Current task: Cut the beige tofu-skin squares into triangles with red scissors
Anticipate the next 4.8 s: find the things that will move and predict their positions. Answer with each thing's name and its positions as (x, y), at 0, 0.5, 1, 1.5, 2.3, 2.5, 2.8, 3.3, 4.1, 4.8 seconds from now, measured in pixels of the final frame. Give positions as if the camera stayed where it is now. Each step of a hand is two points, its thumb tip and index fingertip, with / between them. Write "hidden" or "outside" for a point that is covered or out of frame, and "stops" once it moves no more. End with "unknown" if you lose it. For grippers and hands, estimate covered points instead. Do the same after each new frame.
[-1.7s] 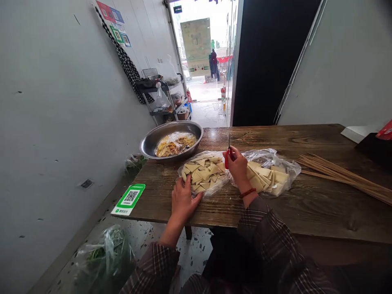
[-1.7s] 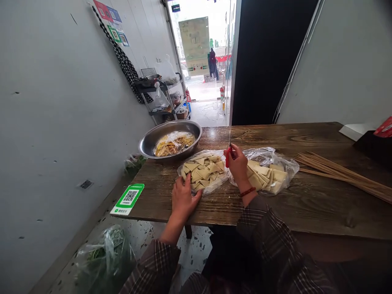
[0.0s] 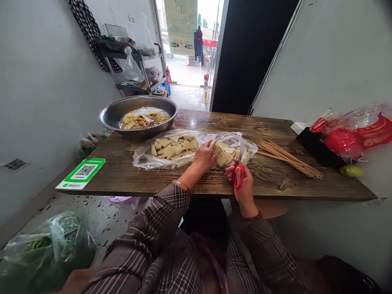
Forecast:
red-handled scissors: (238, 169) (238, 169) (235, 170) (204, 160) (202, 152) (202, 154) stops
beige tofu-skin strip: hidden (218, 153) (192, 144) (178, 136) (184, 140) (181, 141) (185, 141) (183, 143) stops
left hand: (215, 156)/(216, 143) (214, 157)/(215, 153) (194, 145)/(189, 142) (177, 137)/(172, 135) (184, 142)/(182, 142) (182, 140)/(179, 140) (185, 142)/(182, 142) (186, 142)/(183, 142) (185, 142)/(183, 143) (188, 144)/(187, 144)
right hand: (236, 166)/(234, 161) (236, 166)/(234, 161) (232, 168)/(230, 163) (196, 163)/(196, 157) (196, 154)/(194, 148) (196, 159)/(194, 151) stops

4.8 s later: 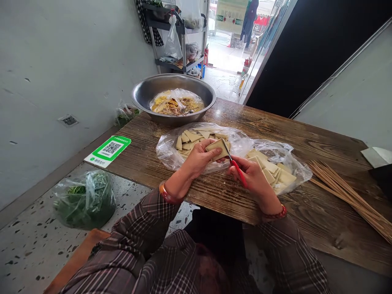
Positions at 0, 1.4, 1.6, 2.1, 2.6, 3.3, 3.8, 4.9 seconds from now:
beige tofu-skin strip: (216, 149) (213, 137) (212, 136) (217, 140) (217, 141) (217, 141) (217, 142) (220, 145)
left hand: (225, 150)/(221, 147) (218, 143)/(211, 134) (217, 143)/(212, 136) (221, 146)/(215, 143) (222, 146)/(216, 144) (221, 145)/(214, 144) (221, 147)/(215, 144) (221, 145)/(217, 149)

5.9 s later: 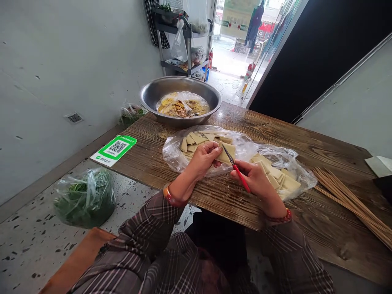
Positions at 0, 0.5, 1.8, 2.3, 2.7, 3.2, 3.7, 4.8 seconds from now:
red-handled scissors: (236, 167) (234, 160) (257, 147) (248, 149) (252, 147) (249, 150) (236, 162) (235, 161)
beige tofu-skin square: hidden hidden (224, 143) (234, 149) (236, 148) (224, 139) (218, 134) (224, 139)
left hand: (227, 147)/(222, 153) (224, 146)/(219, 150) (226, 145)/(225, 144) (229, 150)/(233, 148) (234, 147)/(230, 145) (227, 140)/(221, 143) (221, 136)/(215, 138) (227, 140)/(220, 143)
right hand: (228, 173)/(232, 174) (225, 165)/(227, 167) (255, 145)/(243, 139) (243, 148)/(238, 141) (243, 148)/(245, 137) (240, 152)/(238, 141) (229, 165)/(224, 156) (228, 165)/(223, 157)

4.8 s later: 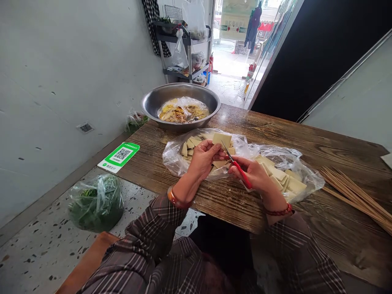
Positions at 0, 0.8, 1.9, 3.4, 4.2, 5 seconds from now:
red-handled scissors: (235, 164) (235, 164) (236, 165) (266, 151) (311, 143) (298, 147)
beige tofu-skin strip: hidden hidden hidden hidden (266, 180) (238, 167)
left hand: (224, 144)/(219, 146) (223, 143)/(218, 147) (223, 144)/(219, 148) (205, 145)/(205, 140) (260, 175)/(269, 165) (240, 165)/(235, 162)
right hand: (227, 168)/(223, 160) (227, 170)/(224, 160) (228, 170)/(224, 163) (260, 146)/(252, 141) (319, 135)/(297, 131) (297, 140)/(282, 133)

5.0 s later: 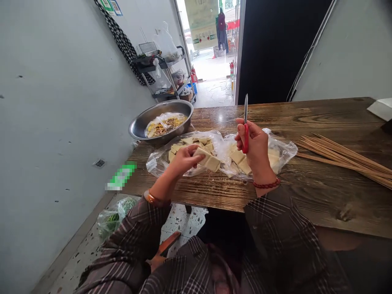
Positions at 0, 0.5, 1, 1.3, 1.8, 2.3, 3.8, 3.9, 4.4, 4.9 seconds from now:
red-handled scissors: (246, 129) (210, 161) (212, 160) (214, 156) (212, 158) (213, 158) (212, 156) (213, 155) (212, 160) (212, 160)
beige tofu-skin strip: (207, 159) (180, 139) (190, 142) (196, 142) (193, 144) (194, 146) (183, 142) (179, 143) (188, 144) (190, 145)
left hand: (207, 157)/(205, 156) (178, 141)/(173, 141) (186, 144)/(183, 144) (193, 147)/(191, 147) (191, 148)/(189, 148) (193, 148)/(190, 148) (184, 145)/(182, 145) (182, 144)/(180, 145) (189, 146)/(187, 146) (192, 147)/(190, 147)
right hand: (236, 124)/(234, 121) (204, 166)/(204, 160) (204, 163)/(205, 157) (204, 159)/(204, 155) (204, 163)/(205, 158) (204, 163)/(205, 158) (203, 161)/(205, 155) (203, 160)/(204, 154) (204, 165)/(204, 158) (204, 165)/(204, 161)

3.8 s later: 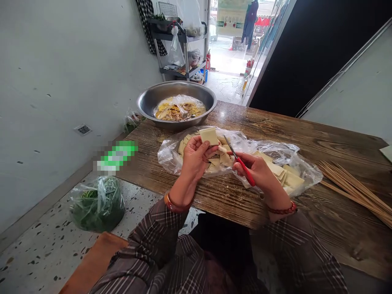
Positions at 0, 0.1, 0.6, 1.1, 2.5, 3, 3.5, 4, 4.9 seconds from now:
red-handled scissors: (238, 160) (240, 160) (236, 164) (236, 165) (238, 166) (240, 166) (239, 165) (239, 165) (247, 156)
beige tofu-skin strip: (209, 136) (205, 136) (215, 141) (218, 143) (218, 143) (224, 147) (224, 149) (228, 152) hidden
left hand: (213, 140)/(205, 139) (210, 139)/(203, 138) (219, 143)/(211, 142) (221, 146)/(214, 144) (220, 144)/(216, 147) (226, 148)/(221, 154) (224, 146)/(219, 152) (227, 149)/(224, 156) (218, 151)/(217, 146)
right hand: (231, 165)/(226, 156) (231, 164)/(226, 155) (228, 169)/(224, 159) (229, 170)/(223, 162) (231, 172)/(227, 164) (231, 171)/(227, 164) (231, 170)/(228, 165) (229, 171)/(238, 175) (238, 156)/(235, 152)

